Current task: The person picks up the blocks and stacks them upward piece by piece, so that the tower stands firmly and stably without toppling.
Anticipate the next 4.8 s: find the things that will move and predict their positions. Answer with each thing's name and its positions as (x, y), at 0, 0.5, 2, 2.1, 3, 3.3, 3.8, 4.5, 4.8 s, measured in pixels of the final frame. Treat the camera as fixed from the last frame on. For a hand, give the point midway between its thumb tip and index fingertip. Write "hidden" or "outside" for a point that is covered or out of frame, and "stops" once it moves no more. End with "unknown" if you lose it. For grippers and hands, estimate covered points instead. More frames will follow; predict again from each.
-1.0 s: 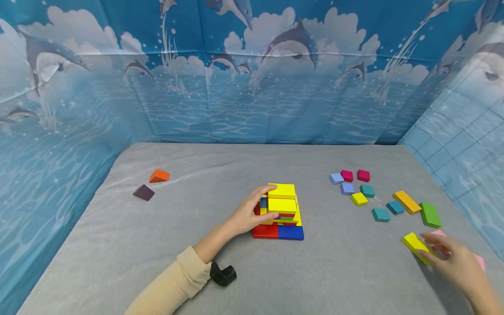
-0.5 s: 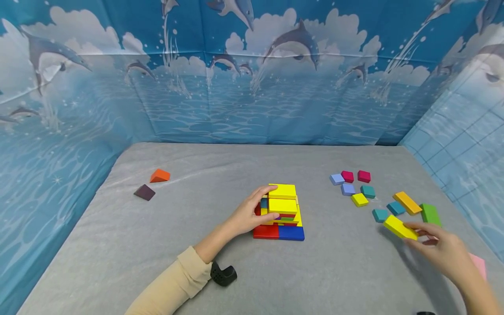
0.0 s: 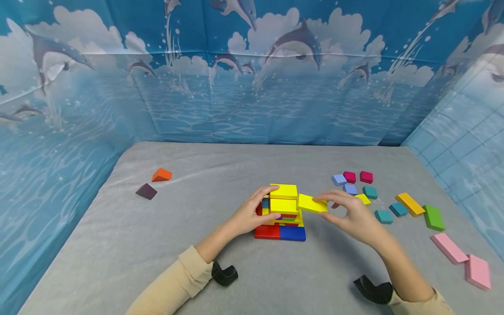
long yellow block: (313, 204) (309, 203) (286, 204) stops
long orange block: (410, 204) (410, 204) (410, 204) (410, 204) (410, 204) (410, 204) (411, 203) (332, 175) (297, 187)
right hand: (328, 208) (322, 208) (299, 199) (299, 199) (337, 183) (399, 185) (419, 204) (344, 178) (310, 188)

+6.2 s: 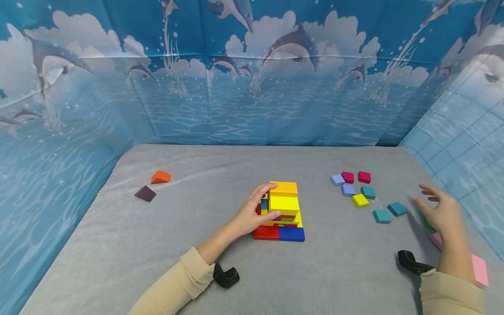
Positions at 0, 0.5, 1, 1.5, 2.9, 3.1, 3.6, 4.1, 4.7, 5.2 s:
green rectangular block: (428, 223) (432, 217) (397, 189) (306, 195) (285, 200) stops
light blue square block: (337, 179) (337, 179) (337, 179) (337, 179) (337, 179) (337, 179) (337, 179) (337, 180) (333, 177) (293, 179)
right hand: (421, 189) (438, 215) (405, 193) (320, 200) (299, 197) (299, 197) (314, 187) (345, 180) (339, 177) (301, 181)

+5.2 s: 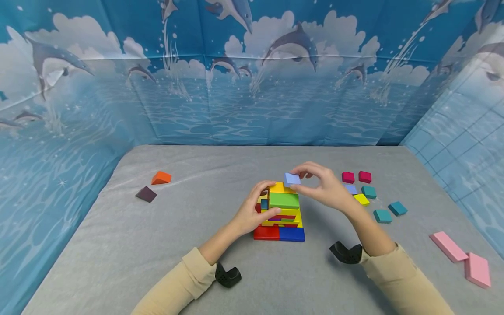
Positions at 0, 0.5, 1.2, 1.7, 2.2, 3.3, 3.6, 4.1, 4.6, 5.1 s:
light blue square block: (292, 179) (278, 185) stops
light blue square block: (350, 188) (350, 188) (347, 189) (346, 190) (334, 189) (291, 185) stops
magenta square block: (348, 177) (348, 177) (348, 177) (348, 177) (348, 177) (348, 177) (348, 177) (348, 177) (343, 177) (337, 181)
right hand: (300, 181) (286, 186) (338, 177) (351, 191) (341, 188) (299, 186) (306, 181) (353, 173) (347, 179) (344, 181)

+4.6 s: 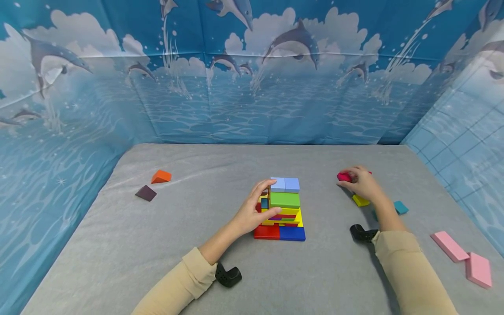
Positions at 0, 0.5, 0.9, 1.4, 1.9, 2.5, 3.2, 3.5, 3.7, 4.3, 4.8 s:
magenta square block: (344, 177) (338, 180) (319, 168) (282, 196) (278, 196) stops
magenta square block: (366, 176) (366, 176) (366, 176) (366, 176) (366, 176) (365, 176) (365, 176) (357, 179) (354, 180) (307, 186) (296, 197)
right hand: (348, 178) (345, 180) (328, 172) (293, 199) (288, 202) (341, 165) (366, 175) (362, 178) (359, 178) (316, 190) (303, 201)

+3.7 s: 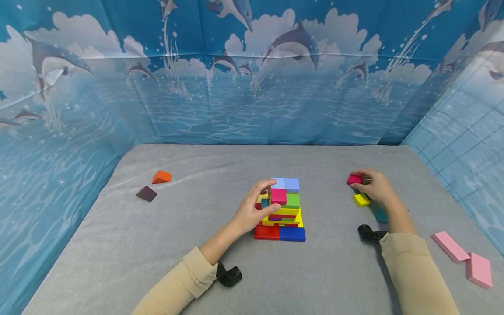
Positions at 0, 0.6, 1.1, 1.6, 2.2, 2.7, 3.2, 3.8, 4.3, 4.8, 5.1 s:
magenta square block: (354, 180) (307, 186) (296, 197) stops
small yellow square block: (361, 199) (361, 199) (361, 199) (361, 199) (361, 199) (361, 199) (348, 190) (286, 179) (279, 179) stops
right hand: (359, 179) (316, 190) (303, 201) (302, 202) (330, 182) (366, 201) (354, 192) (296, 182) (288, 180) (301, 174) (349, 173)

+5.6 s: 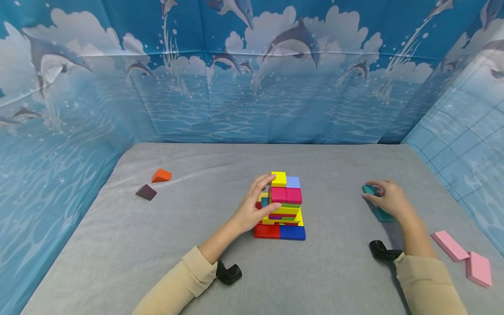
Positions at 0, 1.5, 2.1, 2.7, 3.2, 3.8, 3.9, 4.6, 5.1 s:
teal square block: (369, 190) (294, 179) stops
teal square block: (383, 215) (383, 215) (383, 215) (384, 214) (381, 213) (309, 190) (297, 190) (279, 190) (279, 191)
right hand: (372, 190) (302, 181) (311, 178) (383, 213) (386, 213) (318, 194) (307, 194) (286, 195) (296, 190)

